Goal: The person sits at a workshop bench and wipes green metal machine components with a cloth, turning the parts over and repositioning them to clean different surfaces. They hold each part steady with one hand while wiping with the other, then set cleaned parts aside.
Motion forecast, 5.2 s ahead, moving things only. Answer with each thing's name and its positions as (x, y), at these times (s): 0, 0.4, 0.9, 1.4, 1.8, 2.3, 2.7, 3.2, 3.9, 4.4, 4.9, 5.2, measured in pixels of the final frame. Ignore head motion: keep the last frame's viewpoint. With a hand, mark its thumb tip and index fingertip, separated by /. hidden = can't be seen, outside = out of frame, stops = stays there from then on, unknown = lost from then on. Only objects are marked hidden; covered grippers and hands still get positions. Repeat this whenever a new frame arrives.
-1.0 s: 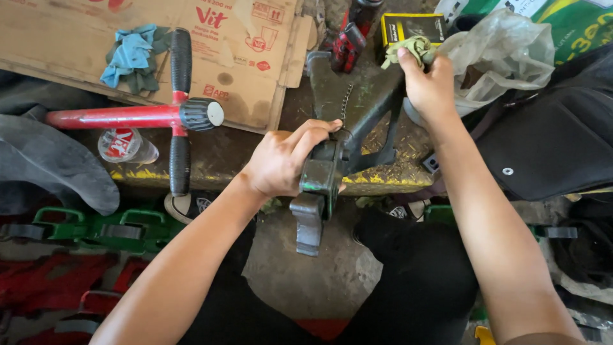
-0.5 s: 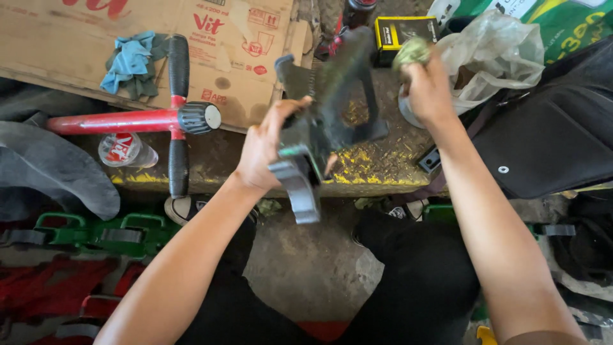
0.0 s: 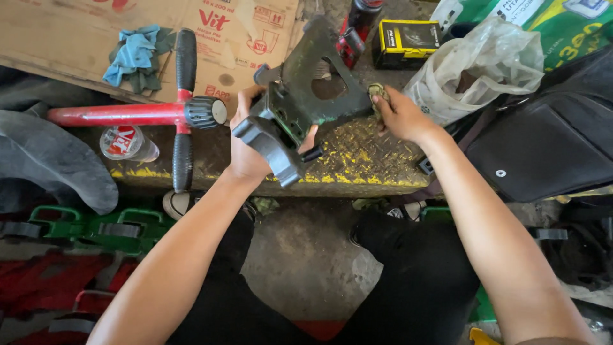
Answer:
dark green metal jack stand: (302, 101) (297, 98) (302, 104) (333, 139) (354, 150) (362, 144) (369, 138) (374, 136) (385, 107) (384, 116) (382, 116) (385, 121)
crumpled olive-green cloth: (377, 96) (362, 117) (397, 68) (353, 69) (316, 60) (321, 58) (332, 53) (384, 82) (429, 106) (436, 97) (408, 89) (393, 91)
left hand: (317, 129)/(272, 92) (313, 126)/(268, 93) (313, 143)/(270, 94) (344, 183)/(329, 140) (348, 187)/(357, 168) (355, 196)/(377, 150) (358, 195)/(386, 144) (372, 182)/(393, 132) (387, 144)/(382, 74) (385, 142)/(381, 75) (383, 151)/(373, 82) (376, 157)/(380, 92)
right hand: (373, 99)/(374, 100) (360, 119)/(364, 131) (409, 63)/(401, 64) (350, 71)/(359, 47) (305, 72)/(307, 59) (319, 72)/(318, 63) (330, 62)/(327, 54) (382, 92)/(367, 76) (419, 128)/(418, 103) (426, 90)/(407, 88) (432, 72)/(392, 80) (405, 79)/(378, 85)

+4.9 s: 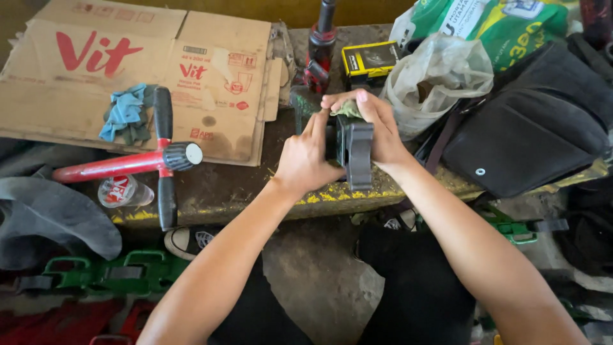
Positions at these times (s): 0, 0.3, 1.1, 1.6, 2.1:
dark green metal jack stand: (337, 134) (337, 139) (341, 152) (340, 153) (335, 137)
crumpled olive-green cloth: (349, 108) (342, 110) (365, 94) (376, 137) hidden
left hand: (345, 165)/(323, 105) (338, 172)/(326, 115) (336, 205)/(339, 152) (329, 199)/(338, 144) (332, 177)/(313, 139)
right hand: (363, 91)/(334, 102) (348, 99)/(329, 106) (370, 86)/(374, 88) (380, 104)/(373, 116) (357, 114)/(352, 124)

